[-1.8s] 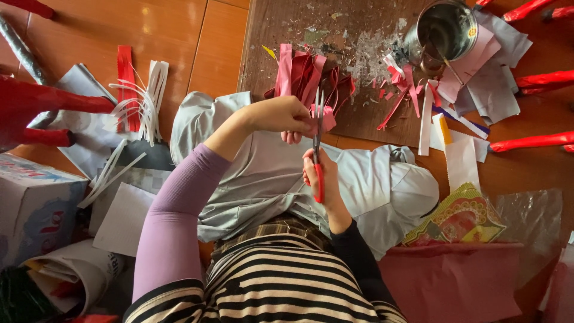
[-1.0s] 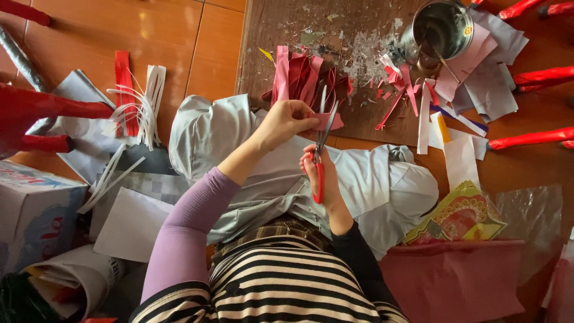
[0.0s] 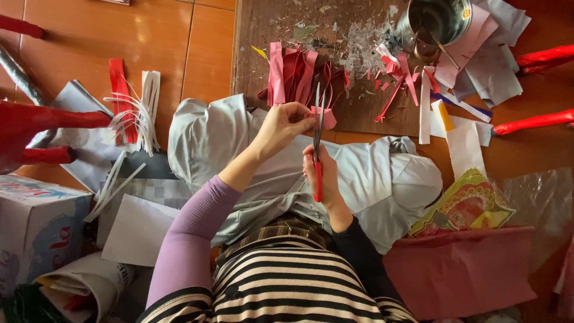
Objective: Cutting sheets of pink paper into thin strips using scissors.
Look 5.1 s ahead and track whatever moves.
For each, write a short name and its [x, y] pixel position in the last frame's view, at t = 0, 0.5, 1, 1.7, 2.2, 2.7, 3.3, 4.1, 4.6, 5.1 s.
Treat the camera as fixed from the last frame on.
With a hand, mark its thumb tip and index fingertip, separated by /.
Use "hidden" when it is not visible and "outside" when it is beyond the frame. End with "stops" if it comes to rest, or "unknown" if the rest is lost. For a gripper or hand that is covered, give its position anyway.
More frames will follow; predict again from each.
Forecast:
red-handled scissors: [317, 146] [315, 148] [311, 144] [408, 148] [399, 136] [391, 138] [385, 136] [363, 137] [340, 135] [342, 141]
bunch of pink paper strips: [321, 118] [319, 117] [314, 114] [343, 121] [346, 119] [340, 117] [342, 84] [341, 79] [329, 80] [334, 52]
left hand: [313, 119]/[314, 118] [313, 118]/[312, 117] [307, 114]/[306, 115] [350, 119]/[345, 123] [326, 127]/[350, 98] [323, 119]/[335, 111] [325, 89]/[333, 81] [321, 91]/[324, 84] [311, 96]/[309, 88] [304, 65]/[308, 60]
right hand: [305, 156]/[305, 154] [304, 157]/[304, 153] [305, 153]/[304, 155] [396, 147]/[392, 150] [389, 138]/[386, 140] [381, 140]/[379, 141] [379, 138]/[375, 141] [355, 147]/[355, 141] [334, 142]/[337, 144] [336, 145]/[346, 151]

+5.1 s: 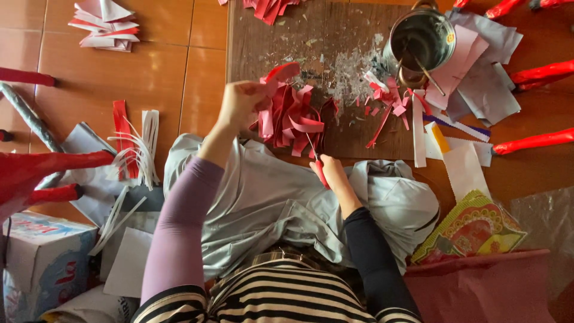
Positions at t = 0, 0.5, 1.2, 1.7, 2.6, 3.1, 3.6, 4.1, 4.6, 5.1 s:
red-handled scissors: [317, 158] [318, 160] [331, 159] [336, 153] [296, 197] [295, 200] [297, 203] [297, 187] [301, 203] [296, 204]
bunch of pink paper strips: [276, 79] outside outside outside hidden hidden hidden hidden hidden hidden
bunch of pink paper strips: [265, 118] [265, 118] [265, 118] [260, 109] [182, 237] [186, 246] [210, 211] [240, 208] [202, 222] [192, 228]
left hand: [264, 90]/[268, 85] outside/[263, 0] [260, 83]/[261, 74] [258, 89]/[254, 85] [254, 154]/[259, 133] [256, 156]/[259, 136] [269, 167]/[270, 154] [287, 178]/[280, 178] [258, 169]/[262, 168] [256, 159]/[262, 154]
right hand: [310, 163]/[321, 167] [312, 166]/[323, 168] [322, 167]/[326, 168] [326, 160]/[330, 161] [303, 225]/[285, 203] [300, 227]/[285, 209] [308, 223]/[287, 215] [319, 194]/[288, 201] [317, 228]/[291, 212] [309, 231]/[288, 217]

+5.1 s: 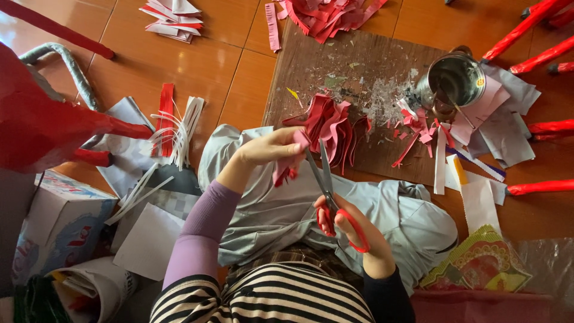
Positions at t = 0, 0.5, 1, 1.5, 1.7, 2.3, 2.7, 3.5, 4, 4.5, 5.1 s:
red-handled scissors: [328, 195] [333, 182] [330, 181] [327, 183] [328, 182] [326, 180] [326, 181] [322, 180] [331, 189] [338, 181] [334, 181]
bunch of pink paper strips: [291, 156] [299, 164] [301, 169] [307, 165] [306, 166] [312, 164] [315, 164] [308, 160] [323, 169] stops
left hand: [298, 149]/[301, 148] [317, 158]/[317, 167] [321, 162]/[319, 171] [322, 163]/[316, 173] [320, 163]/[315, 174] [315, 167]/[312, 176] [316, 167]/[312, 177] [315, 165]/[310, 173] [323, 174]/[319, 183] [328, 178]/[323, 189] [325, 178]/[317, 187]
right hand: [340, 218]/[315, 208] [340, 202]/[319, 200] [321, 198]/[322, 187] [319, 194]/[318, 183] [321, 194]/[321, 188] [318, 194]/[317, 189] [317, 194]/[317, 190] [312, 192]/[312, 185] [323, 196]/[322, 191] stops

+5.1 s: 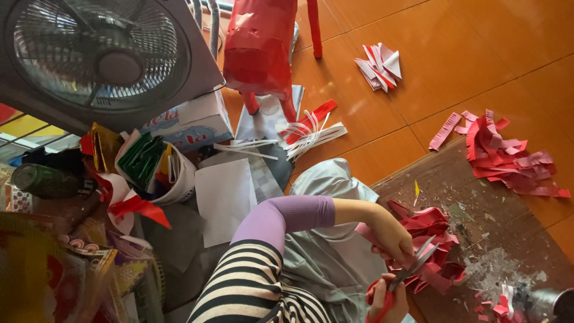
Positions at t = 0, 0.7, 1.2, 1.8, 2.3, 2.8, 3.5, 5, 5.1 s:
red-handled scissors: [402, 275] [395, 276] [394, 264] stops
bunch of pink paper strips: [411, 262] [409, 246] [418, 248] [420, 243] [420, 250] [424, 251] [417, 245] [423, 248] [422, 246]
left hand: [406, 267]/[391, 266] [400, 256]/[389, 258] [408, 246]/[395, 251] [408, 243]/[396, 250] [408, 248]/[395, 253] [409, 248]/[397, 254] [407, 243]/[392, 247] [411, 247]/[399, 251] [409, 246]/[395, 248]
right hand: [382, 279]/[383, 276] [381, 271]/[383, 268] [385, 264]/[390, 258] [387, 265]/[393, 258] [384, 266]/[387, 263] [384, 267]/[384, 265] [387, 261]/[393, 257] [379, 263]/[380, 261] [382, 262]/[382, 258]

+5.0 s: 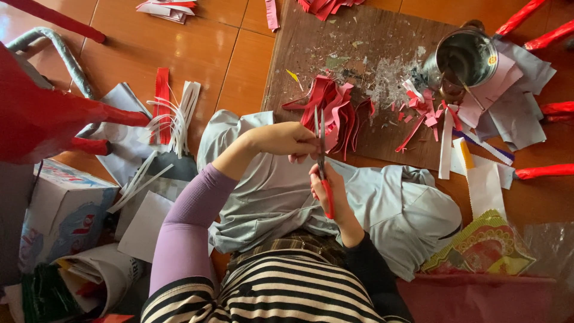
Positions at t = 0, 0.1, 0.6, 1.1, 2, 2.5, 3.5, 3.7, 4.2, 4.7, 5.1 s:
red-handled scissors: [321, 163] [322, 162] [321, 162] [323, 162] [324, 163] [323, 163] [318, 106] [319, 39] [399, 170] [423, 178] [415, 173]
bunch of pink paper strips: [325, 139] [323, 138] [324, 137] [328, 136] [330, 142] [329, 142] [315, 77] [296, 13] [284, 18] stops
left hand: [316, 148]/[312, 158] [315, 148]/[309, 159] [317, 147]/[313, 155] [319, 142]/[321, 145] [321, 143]/[323, 145] [321, 141]/[321, 140] [309, 70]/[309, 75] outside/[290, 8] [311, 123]/[310, 124] [365, 91]/[367, 83] [321, 94]/[319, 89]
right hand: [312, 176]/[312, 173] [312, 175]/[310, 171] [310, 172]/[309, 168] [312, 174]/[311, 167] [313, 174]/[311, 173] [313, 174]/[312, 170] [314, 111]/[309, 111] [313, 46]/[312, 57] [390, 179]/[385, 177] [418, 178]/[408, 176] [409, 174]/[402, 172]

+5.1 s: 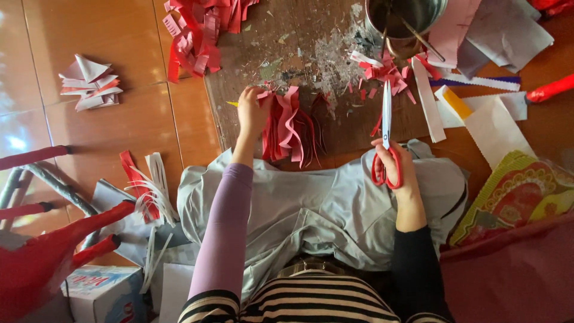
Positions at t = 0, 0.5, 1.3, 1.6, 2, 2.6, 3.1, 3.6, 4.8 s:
red-handled scissors: [387, 142] [382, 142] [378, 145] [377, 144] [374, 144] [374, 146] [356, 167] [293, 231] [313, 216]
bunch of pink paper strips: [270, 127] [270, 127] [270, 127] [270, 123] [271, 127] [252, 114] [230, 152] [243, 197] [272, 190]
left hand: [265, 95]/[262, 90] [256, 94]/[253, 96] [274, 96]/[262, 89] [261, 91]/[259, 91] [276, 104]/[274, 102] [243, 90]/[247, 87] [213, 129]/[223, 126] [219, 170]/[245, 178] [280, 177]/[284, 184]
right hand: [379, 147]/[373, 146] [375, 146]/[369, 146] [370, 149]/[366, 148] [370, 149]/[365, 148] [368, 150]/[363, 149] [366, 153]/[364, 151] [349, 178]/[344, 169] [302, 265]/[290, 234] [326, 229]/[307, 235]

